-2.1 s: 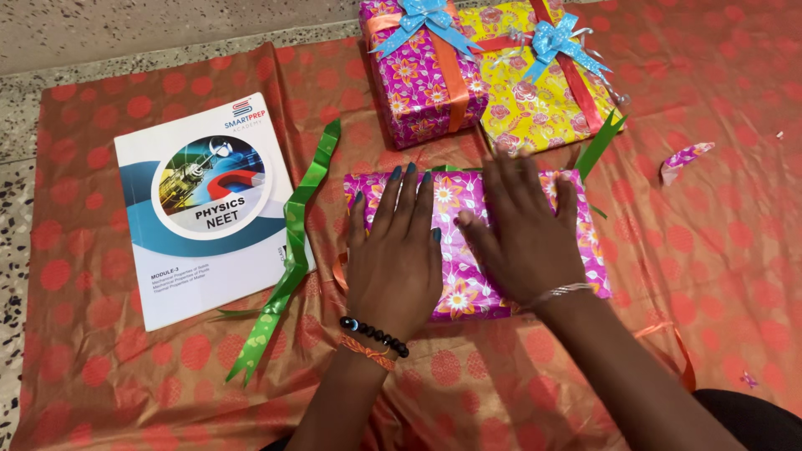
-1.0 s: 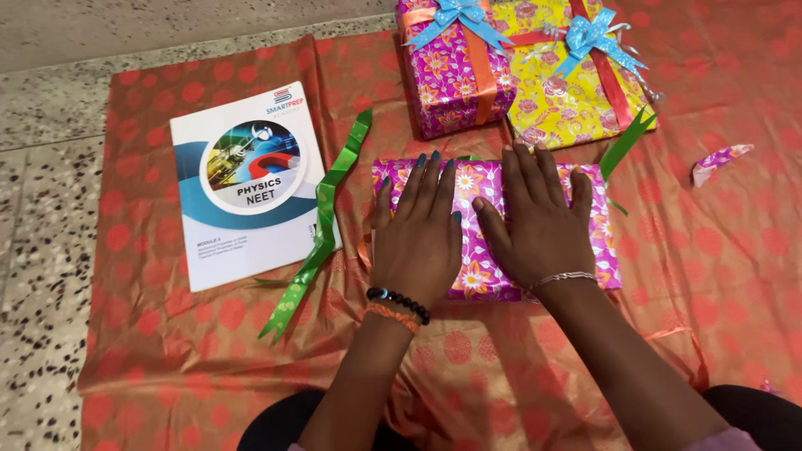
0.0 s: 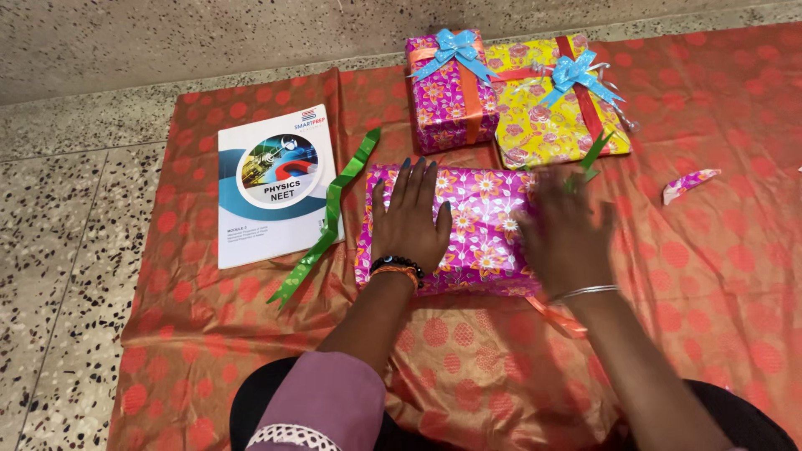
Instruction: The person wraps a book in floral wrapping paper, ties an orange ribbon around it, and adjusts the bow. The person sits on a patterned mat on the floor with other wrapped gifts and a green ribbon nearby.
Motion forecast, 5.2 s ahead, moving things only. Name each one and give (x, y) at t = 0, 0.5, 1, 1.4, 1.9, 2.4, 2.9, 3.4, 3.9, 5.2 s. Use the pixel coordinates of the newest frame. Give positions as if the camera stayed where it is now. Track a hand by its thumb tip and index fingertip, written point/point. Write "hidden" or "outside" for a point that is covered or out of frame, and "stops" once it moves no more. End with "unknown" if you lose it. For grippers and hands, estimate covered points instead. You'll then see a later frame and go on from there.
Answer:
book wrapped in pink floral paper: (457, 229) (459, 229) (459, 233) (463, 252) (472, 286) (473, 290) (484, 292) (475, 315) (463, 305) (466, 306)
left hand: (444, 206)/(429, 165) (442, 206)/(426, 166) (445, 209)/(428, 170) (460, 223)/(437, 196) (462, 298)/(453, 233) (440, 328)/(461, 250) (493, 331)/(484, 270) (477, 361)/(475, 300) (468, 328)/(452, 272) (461, 288)/(437, 253)
right hand: (516, 218)/(538, 174) (508, 233)/(525, 188) (535, 245)/(545, 205) (541, 275)/(560, 222) (539, 336)/(546, 301) (535, 349)/(531, 305) (542, 345)/(538, 310) (576, 301)/(578, 267) (490, 281)/(490, 243) (514, 223)/(504, 215)

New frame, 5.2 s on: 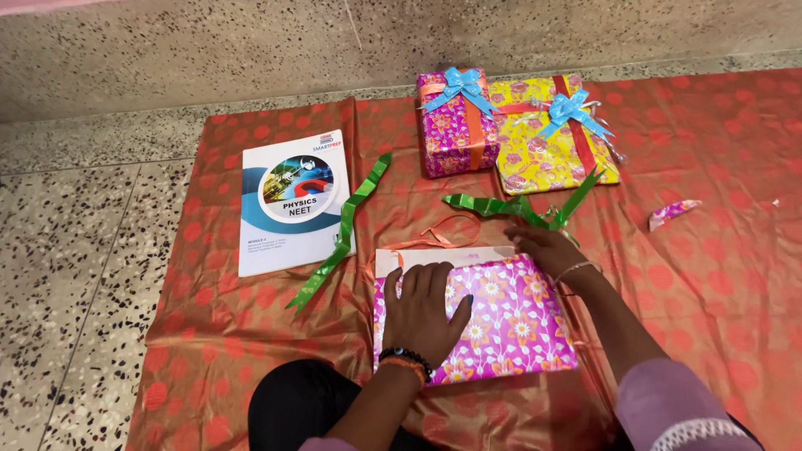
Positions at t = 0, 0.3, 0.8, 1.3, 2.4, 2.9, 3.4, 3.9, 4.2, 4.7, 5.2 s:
book wrapped in pink floral paper: (472, 316) (473, 318) (474, 321) (476, 319) (476, 313) (477, 312) (473, 312) (475, 317) (476, 316) (480, 267) (475, 259)
left hand: (468, 298)/(446, 266) (467, 298)/(444, 266) (469, 297)/(446, 264) (467, 293)/(444, 261) (427, 295)/(400, 257) (401, 308)/(393, 290) (437, 295)/(426, 253) (437, 299)/(416, 260) (441, 296)/(423, 260) (440, 234)/(431, 220) (430, 220)/(424, 215)
right hand: (516, 242)/(506, 234) (494, 266)/(489, 254) (494, 264)/(491, 251) (497, 268)/(487, 265) (460, 320)/(458, 273) (458, 312)/(463, 266) (458, 306)/(463, 263) (510, 324)/(512, 307) (520, 376)/(488, 371) (516, 313)/(469, 305) (554, 331)/(536, 318)

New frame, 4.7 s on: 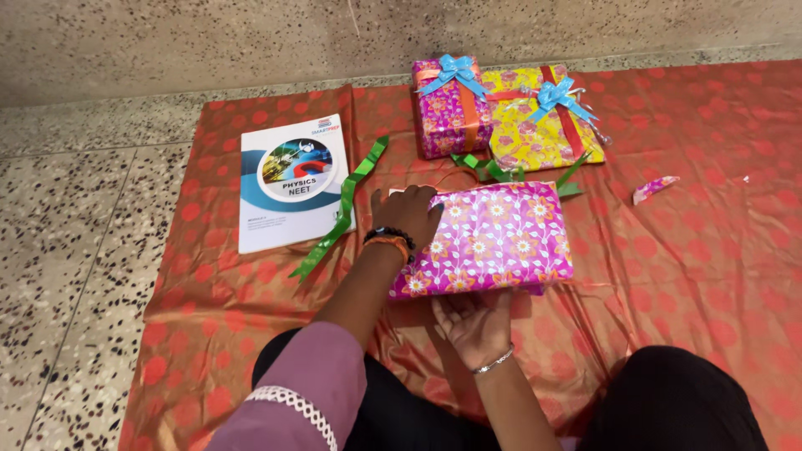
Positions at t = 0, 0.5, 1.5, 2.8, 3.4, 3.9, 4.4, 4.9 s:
left hand: (438, 207)/(429, 195) (428, 195)/(422, 192) (451, 226)/(442, 189) (450, 226)/(439, 187) (448, 220)/(435, 184) (444, 209)/(434, 185) (436, 202)/(432, 190) (401, 195)/(388, 175)
right hand: (510, 283)/(464, 281) (546, 301)/(529, 290) (460, 243)/(466, 210) (475, 208)/(477, 177) (504, 186)/(509, 178) (473, 200)/(481, 168) (477, 207)/(485, 177) (481, 207)/(490, 177)

